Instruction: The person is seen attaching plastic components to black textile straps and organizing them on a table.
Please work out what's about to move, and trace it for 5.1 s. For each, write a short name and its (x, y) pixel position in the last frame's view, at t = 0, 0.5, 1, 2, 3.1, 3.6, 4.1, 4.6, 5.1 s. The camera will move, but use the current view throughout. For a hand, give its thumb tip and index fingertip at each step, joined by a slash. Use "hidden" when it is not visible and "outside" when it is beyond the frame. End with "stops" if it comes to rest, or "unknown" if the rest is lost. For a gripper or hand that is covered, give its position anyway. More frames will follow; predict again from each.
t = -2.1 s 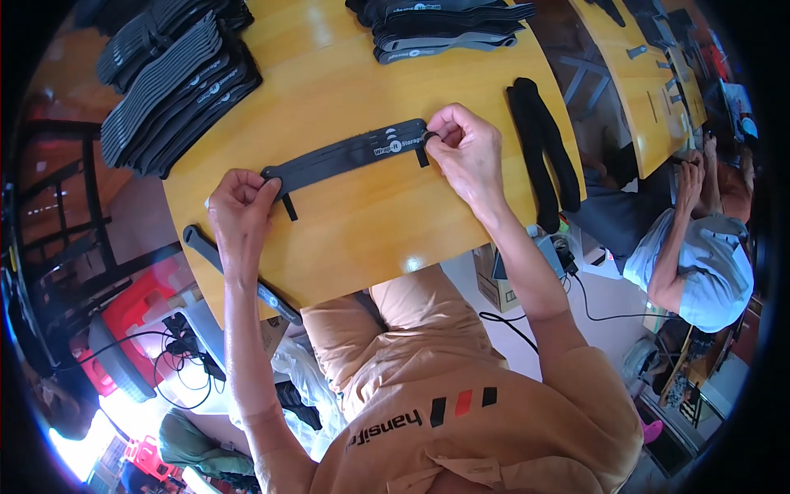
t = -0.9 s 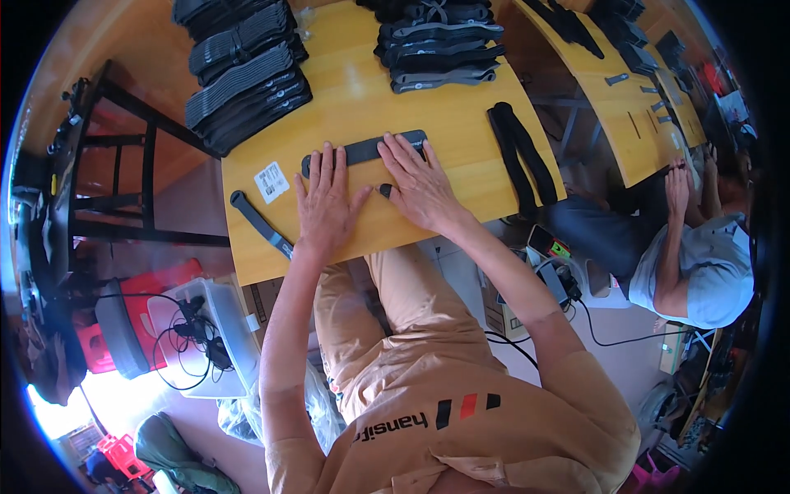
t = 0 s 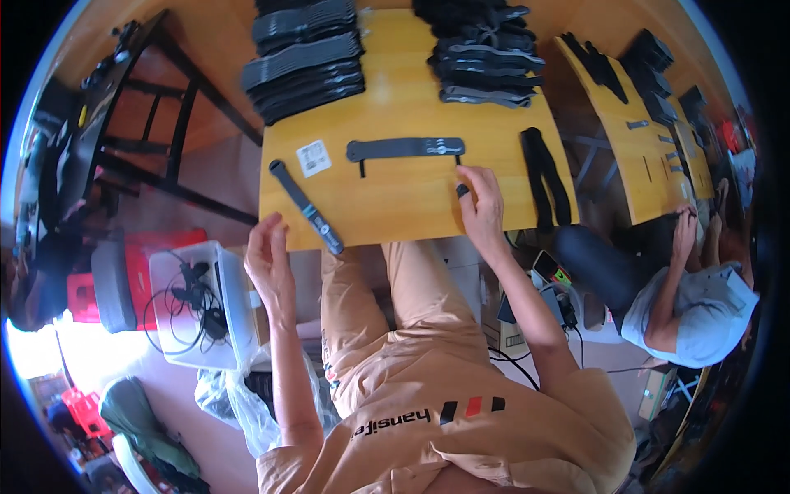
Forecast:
bundle of dark gray straps: (305, 206) (304, 202) (340, 244) (347, 243) (345, 242) (347, 242) (348, 241) (355, 242) (353, 246)
left hand: (280, 227)/(279, 215) (329, 273)/(336, 268) (362, 270)/(377, 264) (392, 283)/(390, 264) (396, 280)/(391, 267) (395, 281)/(390, 268) (392, 276)/(392, 263) (396, 281)/(397, 268) (394, 283)/(395, 270)
right hand: (464, 186)/(463, 170) (340, 251)/(334, 219) (393, 275)/(380, 265) (422, 293)/(410, 281) (418, 292)/(409, 279) (418, 294)/(410, 282) (428, 279)/(414, 268) (419, 291)/(413, 279) (417, 291)/(411, 282)

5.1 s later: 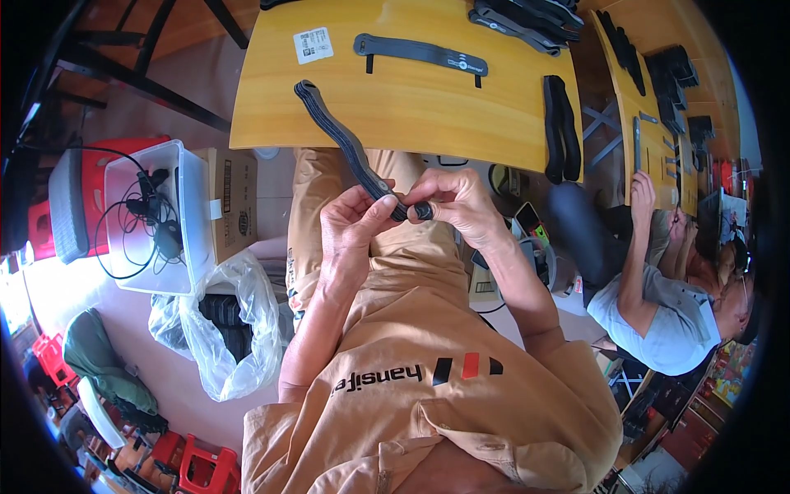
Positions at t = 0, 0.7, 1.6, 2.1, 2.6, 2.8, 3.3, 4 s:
bundle of dark gray straps: (348, 144) (350, 142) (364, 143) (372, 149) (410, 177) (420, 187) (383, 171) (400, 194)
left hand: (389, 197)/(389, 184) (396, 197)/(392, 178) (402, 231)/(401, 191) (400, 224)/(399, 194) (405, 260)/(413, 220) (409, 274)/(421, 230) (405, 248)/(415, 221) (406, 289)/(414, 274)
right hand: (414, 211)/(407, 200) (424, 206)/(414, 199) (427, 228)/(415, 224) (424, 233)/(418, 225) (420, 274)/(420, 262) (421, 278)/(420, 278) (435, 238)/(433, 252) (427, 265)/(429, 280)

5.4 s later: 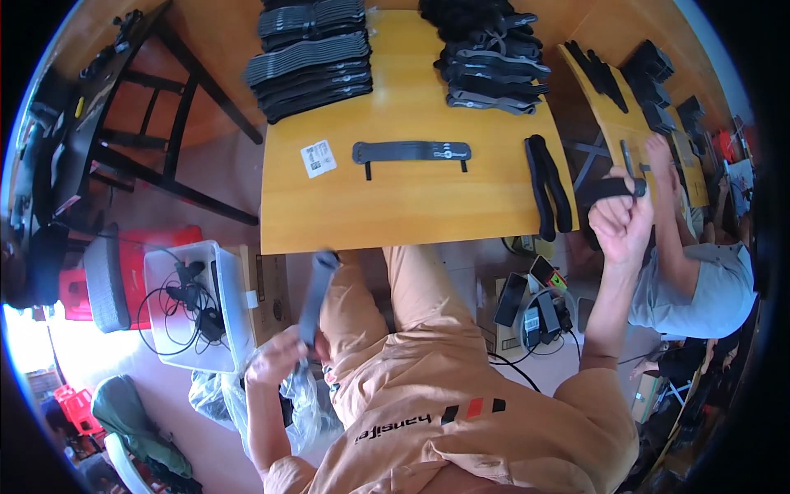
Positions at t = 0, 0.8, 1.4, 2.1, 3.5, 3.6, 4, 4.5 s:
bundle of dark gray straps: (314, 303) (299, 199) (294, 184) stops
dark gray strap with logo: (595, 198) (495, 254) (449, 255) (417, 179) (414, 164) stops
left hand: (303, 347)/(320, 347) (307, 214)/(291, 210) (449, 277)/(445, 258) (355, 173)/(354, 178) (351, 163)/(350, 168) stops
right hand: (635, 171)/(631, 195) (556, 230)/(543, 221) (502, 238)/(486, 226) (483, 182)/(478, 175) (476, 168)/(478, 157) stops

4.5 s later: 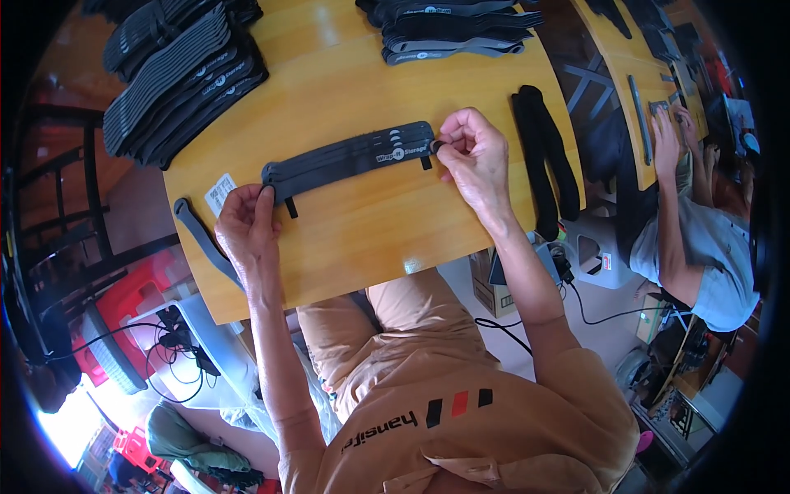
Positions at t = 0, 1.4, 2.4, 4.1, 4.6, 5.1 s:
bundle of dark gray straps: (206, 242) (206, 242) (206, 242) (206, 242) (206, 242) (225, 253)
left hand: (267, 187)/(266, 192) (269, 185)/(267, 192) (262, 174)/(261, 178) (342, 401)/(350, 396) (355, 406)/(363, 402) (359, 415)/(368, 411)
right hand: (439, 146)/(442, 132) (440, 145)/(443, 135) (441, 133)/(437, 128) (349, 241)/(329, 229) (281, 295)/(249, 275) (286, 306)/(254, 292)

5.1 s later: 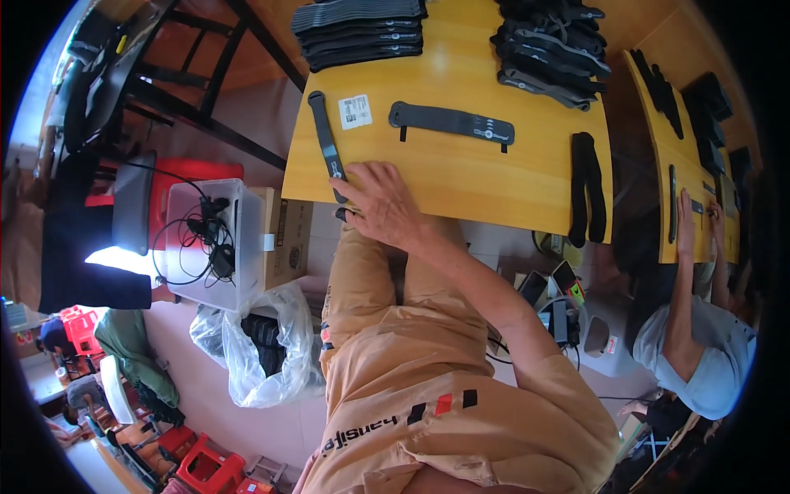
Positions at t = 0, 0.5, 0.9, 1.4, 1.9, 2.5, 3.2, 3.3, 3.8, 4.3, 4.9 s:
bundle of dark gray straps: (328, 147) (326, 146) (323, 148) (323, 149) (325, 148) (335, 162) (318, 202) (320, 200) (332, 204) (338, 205) (338, 206)
left hand: (329, 386)/(339, 388) (330, 390)/(340, 393) (326, 387)/(336, 390) (324, 400)/(336, 404) (322, 408)/(335, 409) (308, 321)/(317, 325) (336, 226)/(357, 220) (343, 229)/(364, 223) (363, 239)/(377, 229) (366, 238)/(380, 234) (367, 238)/(381, 234)
right hand: (351, 212)/(337, 180) (349, 212)/(338, 180) (350, 215)/(340, 181) (349, 214)/(339, 179) (352, 210)/(339, 180) (377, 192)/(371, 175) (397, 247)/(382, 234) (399, 255)/(382, 240) (416, 264)/(392, 250) (418, 267)/(395, 256) (413, 269)/(395, 256)

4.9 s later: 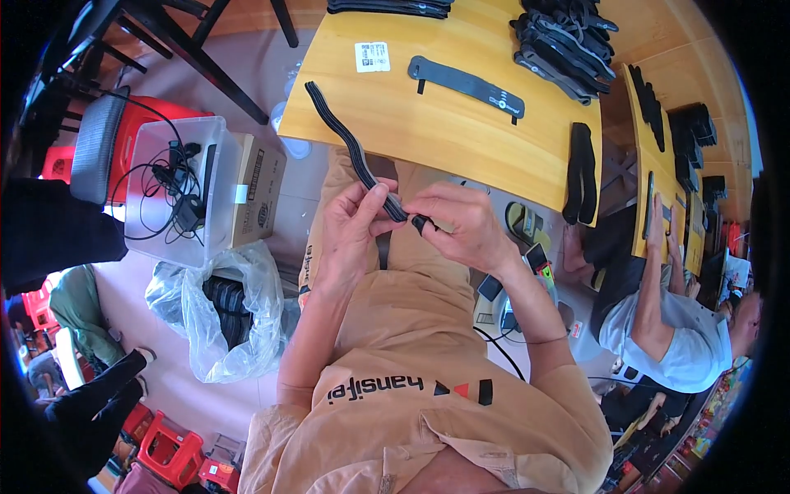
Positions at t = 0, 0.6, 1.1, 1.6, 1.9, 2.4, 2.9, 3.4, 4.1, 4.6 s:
left hand: (381, 185)/(392, 184) (391, 186)/(396, 183) (388, 189)/(394, 187) (405, 204)/(390, 172) (402, 202)/(386, 171) (401, 203)/(392, 172) (397, 200)/(388, 169) (390, 205)/(387, 177) (391, 210)/(390, 182) (389, 214)/(390, 190)
right hand: (426, 223)/(411, 207) (425, 224)/(415, 204) (420, 220)/(414, 207) (418, 216)/(414, 199) (414, 212)/(412, 195) (409, 212)/(412, 194) (414, 209)/(409, 190) (412, 224)/(400, 196) (418, 211)/(402, 191) (416, 214)/(400, 201)

